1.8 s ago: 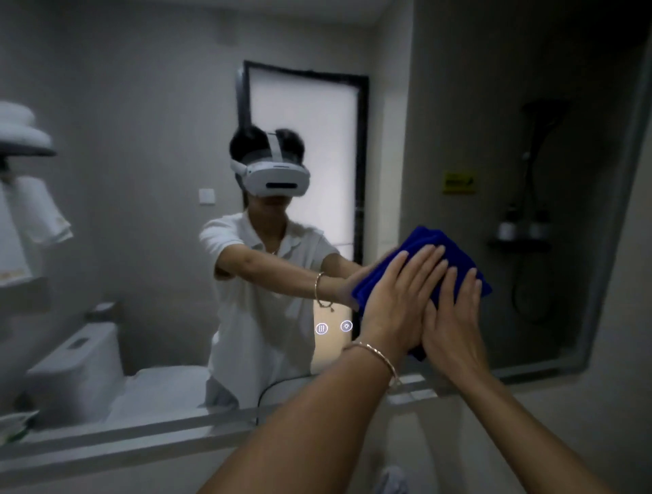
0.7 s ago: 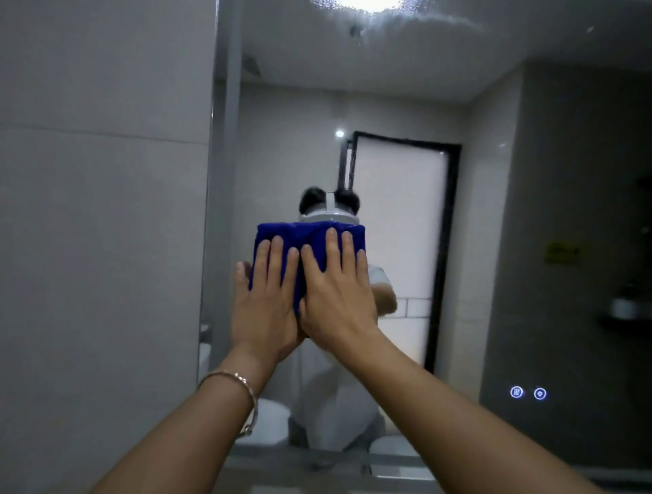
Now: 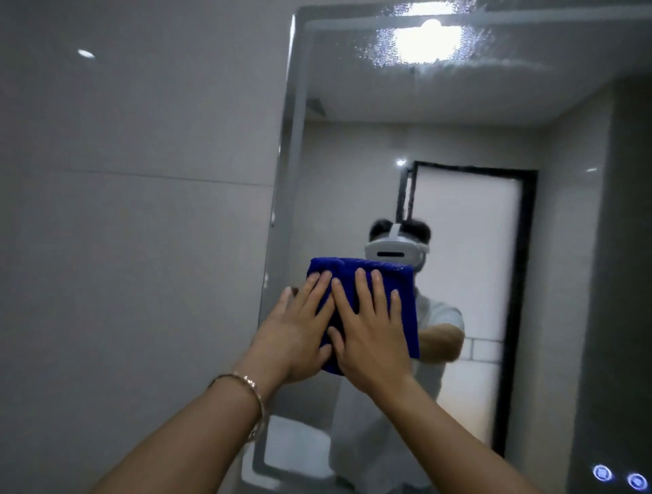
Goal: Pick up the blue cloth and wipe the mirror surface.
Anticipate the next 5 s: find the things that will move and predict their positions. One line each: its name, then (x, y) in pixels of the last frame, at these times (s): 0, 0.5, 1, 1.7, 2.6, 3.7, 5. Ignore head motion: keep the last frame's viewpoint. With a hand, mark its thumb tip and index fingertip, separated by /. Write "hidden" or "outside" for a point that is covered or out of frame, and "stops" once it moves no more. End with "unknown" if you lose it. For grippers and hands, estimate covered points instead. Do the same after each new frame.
blue cloth: (361, 309) (323, 254) (314, 58) (379, 46) (466, 37) (567, 52) (616, 69)
left hand: (334, 333)/(338, 278) (285, 286)/(295, 249) (265, 107)/(265, 67) (258, 109)/(249, 70) (347, 111)/(339, 68) (342, 91)/(334, 45) (523, 144)/(503, 101)
right hand: (334, 326)/(341, 282) (294, 268)/(298, 233) (275, 61)/(285, 18) (353, 28)/(376, 4) (411, 29)/outside (519, 31)/outside (561, 63)/(596, 14)

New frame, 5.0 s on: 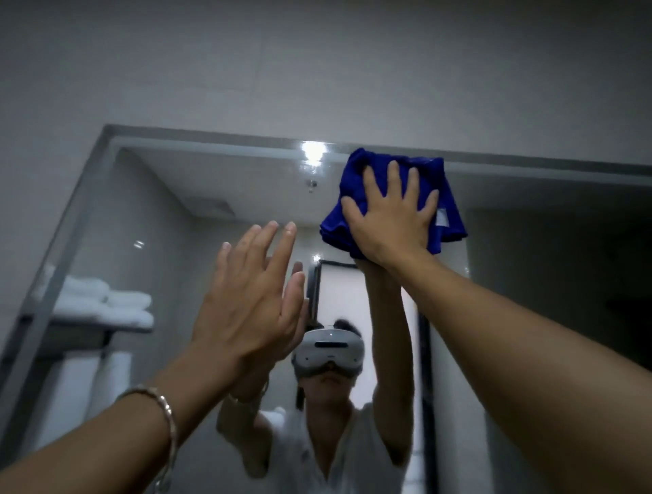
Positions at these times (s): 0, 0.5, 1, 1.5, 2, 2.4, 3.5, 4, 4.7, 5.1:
blue cloth: (393, 204) (464, 181) (554, 197) (493, 210) outside outside (483, 248) (341, 262) outside outside
left hand: (297, 273)/(284, 227) (353, 268)/(335, 225) (549, 221)/(517, 173) (533, 256)/(484, 212) (571, 274)/(533, 223) outside (543, 294)/(505, 247) (403, 313)/(388, 254) outside outside
right hand: (347, 195)/(369, 159) (425, 170)/(441, 139) (519, 182)/(527, 153) (459, 219)/(457, 177) (638, 176)/(650, 156) (647, 182)/(644, 157) (457, 280)/(445, 233) (324, 280)/(323, 238) outside/(626, 464) outside

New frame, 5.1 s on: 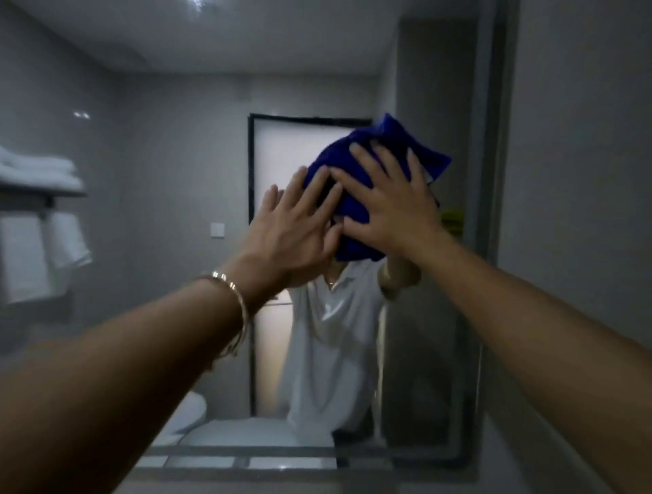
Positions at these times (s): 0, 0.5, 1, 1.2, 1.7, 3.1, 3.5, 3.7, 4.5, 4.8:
blue cloth: (375, 187) (433, 356) (466, 215) (465, 264) (437, 419) outside outside outside (104, 281) (198, 270)
left hand: (340, 220)/(336, 177) (389, 396)/(391, 346) (449, 229)/(435, 187) (443, 280)/(440, 236) (407, 444)/(411, 399) outside outside outside (83, 293)/(73, 247) (181, 276)/(176, 228)
right hand: (338, 216)/(336, 164) (410, 372)/(407, 329) (431, 227)/(443, 184) (449, 267)/(454, 235) (413, 432)/(428, 391) outside outside outside (97, 292)/(101, 253) (193, 276)/(200, 234)

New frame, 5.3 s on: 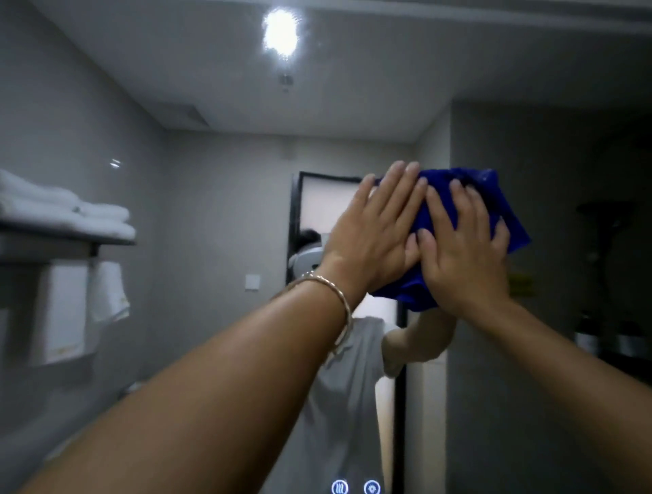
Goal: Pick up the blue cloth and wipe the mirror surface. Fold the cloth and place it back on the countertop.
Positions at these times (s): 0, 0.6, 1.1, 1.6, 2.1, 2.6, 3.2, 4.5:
blue cloth: (445, 232) (136, 218) (185, 132) (410, 211) (506, 406) outside outside hidden
left hand: (419, 228)/(419, 174) (82, 231)/(67, 178) (148, 131)/(127, 77) (381, 207)/(376, 151) (483, 406)/(480, 345) outside outside unknown
right hand: (422, 229)/(431, 186) (90, 225)/(105, 184) (154, 125)/(149, 83) (388, 204)/(396, 161) (497, 407)/(486, 354) (516, 471)/(513, 430) outside unknown

